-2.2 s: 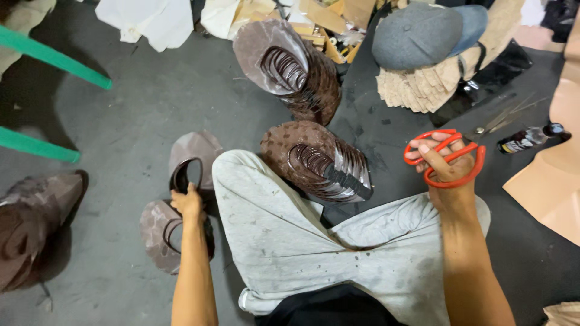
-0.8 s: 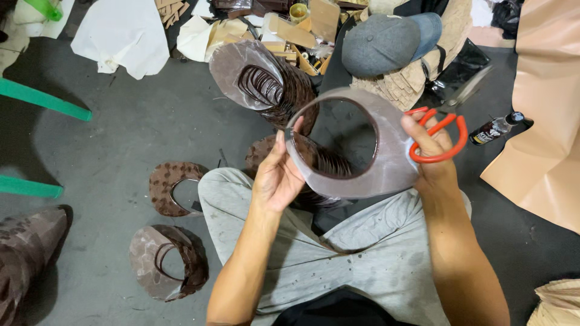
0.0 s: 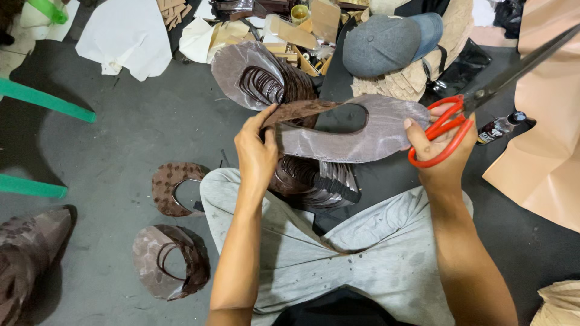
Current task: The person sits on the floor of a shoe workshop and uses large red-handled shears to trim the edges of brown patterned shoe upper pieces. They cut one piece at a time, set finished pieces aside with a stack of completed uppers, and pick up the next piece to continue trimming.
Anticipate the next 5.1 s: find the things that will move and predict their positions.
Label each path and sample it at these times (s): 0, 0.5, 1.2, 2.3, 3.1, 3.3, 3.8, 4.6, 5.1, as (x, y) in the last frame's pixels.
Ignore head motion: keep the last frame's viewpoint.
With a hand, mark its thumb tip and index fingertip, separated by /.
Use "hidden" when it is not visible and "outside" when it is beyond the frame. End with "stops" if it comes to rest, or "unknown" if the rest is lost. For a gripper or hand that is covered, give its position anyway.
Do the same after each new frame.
large red-handled shears: (471, 104) (473, 101) (484, 110) (463, 117) (494, 90) (497, 86) (465, 94) (463, 91) (490, 128)
brown patterned shoe upper: (349, 131) (347, 127) (362, 126) (346, 143) (372, 132) (370, 126) (339, 121) (337, 120) (330, 151)
left hand: (268, 126)/(273, 101) (280, 133)/(279, 107) (283, 152)/(306, 137) (262, 147)/(273, 144) (272, 137)/(285, 140) (271, 128)/(285, 133) (248, 124)/(262, 122) (249, 124)/(265, 118) (238, 144)/(259, 135)
right hand: (409, 120)/(441, 108) (423, 124)/(444, 110) (416, 128)/(442, 106) (409, 137)/(424, 121) (431, 119)/(447, 101) (430, 115)/(449, 98) (404, 115)/(420, 100) (405, 113)/(421, 100) (416, 143)/(441, 127)

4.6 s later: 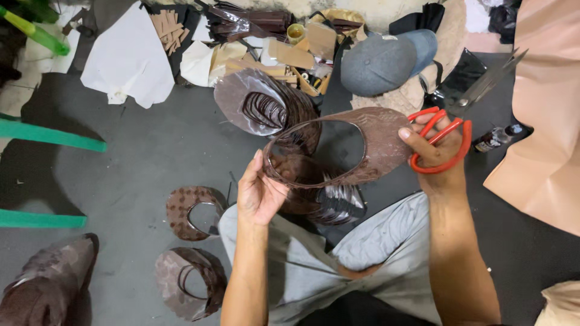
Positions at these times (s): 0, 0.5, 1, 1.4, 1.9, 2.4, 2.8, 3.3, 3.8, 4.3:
large red-handled shears: (459, 113) (486, 154) (469, 116) (464, 116) (470, 117) (460, 121) (445, 130) (428, 151) (436, 154) (429, 152)
brown patterned shoe upper: (340, 148) (336, 183) (335, 163) (336, 163) (345, 158) (339, 161) (260, 168) (143, 270) (183, 283) (177, 293)
brown patterned shoe upper: (195, 212) (195, 212) (195, 212) (195, 212) (195, 212) (195, 212) (195, 212) (195, 212) (195, 212) (200, 170)
left hand: (256, 154)/(271, 148) (247, 177)/(267, 168) (247, 172)/(268, 156) (248, 169)/(264, 157) (258, 169)/(274, 155) (253, 163)/(268, 147) (195, 194)/(201, 187) (187, 279)/(186, 270) (205, 248)/(190, 247) (194, 183)/(195, 182)
right hand: (405, 135)/(420, 121) (417, 167)/(440, 152) (408, 139)/(428, 121) (408, 143)/(426, 124) (412, 141)/(430, 125) (409, 142)/(422, 130) (406, 146)/(415, 135) (396, 164)/(406, 156) (399, 166)/(406, 159) (395, 166)/(401, 157)

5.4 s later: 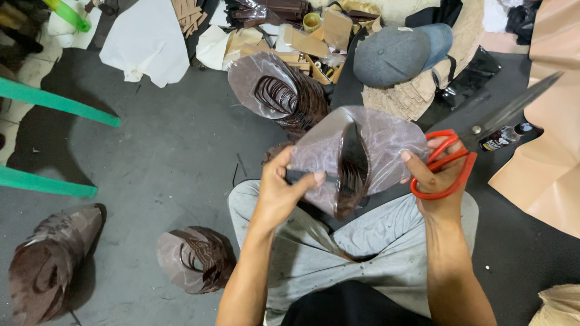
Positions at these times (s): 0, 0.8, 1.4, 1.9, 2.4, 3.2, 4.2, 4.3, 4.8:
large red-handled shears: (469, 138) (480, 139) (437, 143) (417, 149) (428, 152) (413, 159) (326, 174) (329, 176) (370, 177)
brown patterned shoe upper: (358, 158) (352, 156) (301, 167) (115, 253) (152, 245) (176, 217) stops
brown patterned shoe upper: (294, 166) (294, 166) (294, 166) (294, 166) (294, 166) (294, 163) (288, 165) (283, 161) (305, 158)
small stack of brown shoe uppers: (197, 260) (197, 260) (197, 260) (197, 260) (173, 240) (190, 224) stops
left hand: (319, 175)/(311, 148) (283, 150)/(281, 133) (229, 157)/(230, 150) (161, 256)/(142, 245) (199, 249)/(197, 240) (324, 166)/(317, 159) (300, 158)/(299, 160) (286, 155)/(285, 156) (295, 158)/(300, 151)
right hand: (406, 156)/(432, 146) (417, 154)/(441, 145) (395, 166)/(408, 152) (378, 168)/(390, 155) (388, 170)/(400, 157) (383, 174)/(388, 169) (323, 186)/(329, 173) (326, 187)/(330, 173) (357, 192)/(368, 190)

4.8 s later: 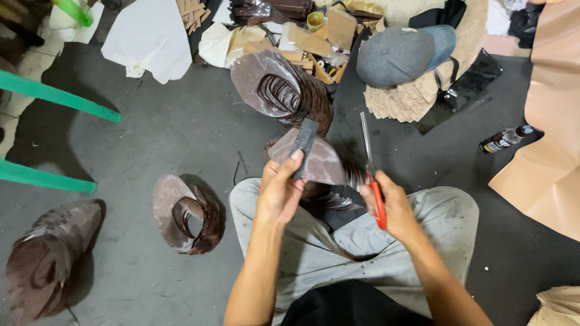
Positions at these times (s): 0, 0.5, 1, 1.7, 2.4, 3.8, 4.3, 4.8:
large red-handled shears: (372, 177) (381, 176) (384, 173) (411, 168) (430, 173) (405, 170) (401, 169) (430, 135)
brown patterned shoe upper: (308, 156) (308, 154) (319, 156) (333, 141) (328, 145) (344, 160) (354, 161) (359, 150)
left hand: (298, 156)/(302, 150) (317, 157)/(315, 144) (334, 157)/(333, 146) (333, 156)/(333, 141) (330, 149)/(333, 140) (351, 162)/(356, 149) (360, 170)/(365, 157) (367, 168)/(368, 151)
right hand: (358, 192)/(369, 190) (374, 202)/(397, 174) (375, 199)/(402, 175) (404, 185)/(409, 198) (415, 199)/(438, 179) (410, 200)/(431, 167) (404, 202)/(428, 168) (401, 170)/(409, 161)

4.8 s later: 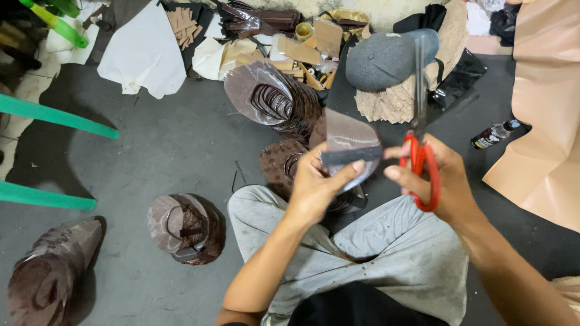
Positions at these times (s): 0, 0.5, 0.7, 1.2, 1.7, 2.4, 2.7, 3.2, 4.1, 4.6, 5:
large red-handled shears: (420, 134) (393, 146) (387, 131) (381, 142) (410, 148) (407, 156) (409, 155) (406, 158) (398, 157) (395, 157) (394, 156)
brown patterned shoe upper: (352, 152) (370, 192) (361, 193) (360, 169) (325, 166) (328, 175) (322, 172) (323, 175) (330, 175) (337, 177) (340, 179)
left hand: (361, 169)/(361, 152) (352, 183)/(348, 156) (364, 187)/(359, 178) (355, 181)/(346, 144) (316, 155)/(312, 134) (315, 153)/(308, 115) (316, 154)/(299, 107) (317, 153)/(302, 109) (325, 155)/(299, 105) (334, 159)/(303, 105) (339, 162)/(303, 106)
right hand: (394, 169)/(401, 160) (398, 185)/(392, 167) (379, 166)/(380, 150) (362, 168)/(376, 148) (399, 171)/(413, 144) (408, 184)/(431, 146) (413, 185)/(433, 147) (411, 187)/(430, 148) (403, 190)/(428, 153) (401, 190)/(421, 153) (402, 189)/(422, 153)

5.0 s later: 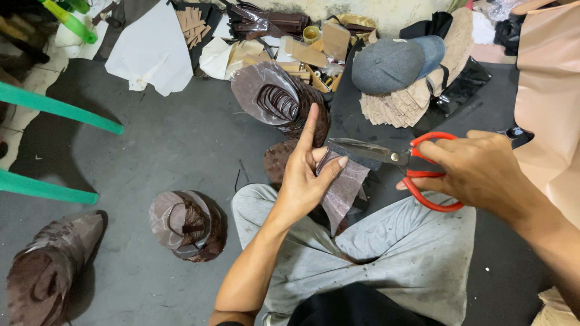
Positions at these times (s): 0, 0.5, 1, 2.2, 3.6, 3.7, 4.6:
large red-handled shears: (399, 158) (430, 123) (446, 119) (388, 164) (435, 156) (442, 152) (458, 170)
brown patterned shoe upper: (345, 179) (365, 164) (381, 141) (281, 178) (344, 195) (357, 211) (167, 214)
left hand: (344, 162)/(311, 106) (355, 165)/(321, 115) (343, 172)/(326, 129) (254, 170)/(266, 154) (299, 241)/(311, 227) (318, 269)/(322, 246) (192, 226)/(184, 222)
right hand: (406, 190)/(427, 155) (394, 157)/(403, 147) (394, 143)/(408, 132) (364, 174)/(362, 180) (393, 172)/(406, 165) (398, 168)/(412, 162) (417, 173)/(427, 169)

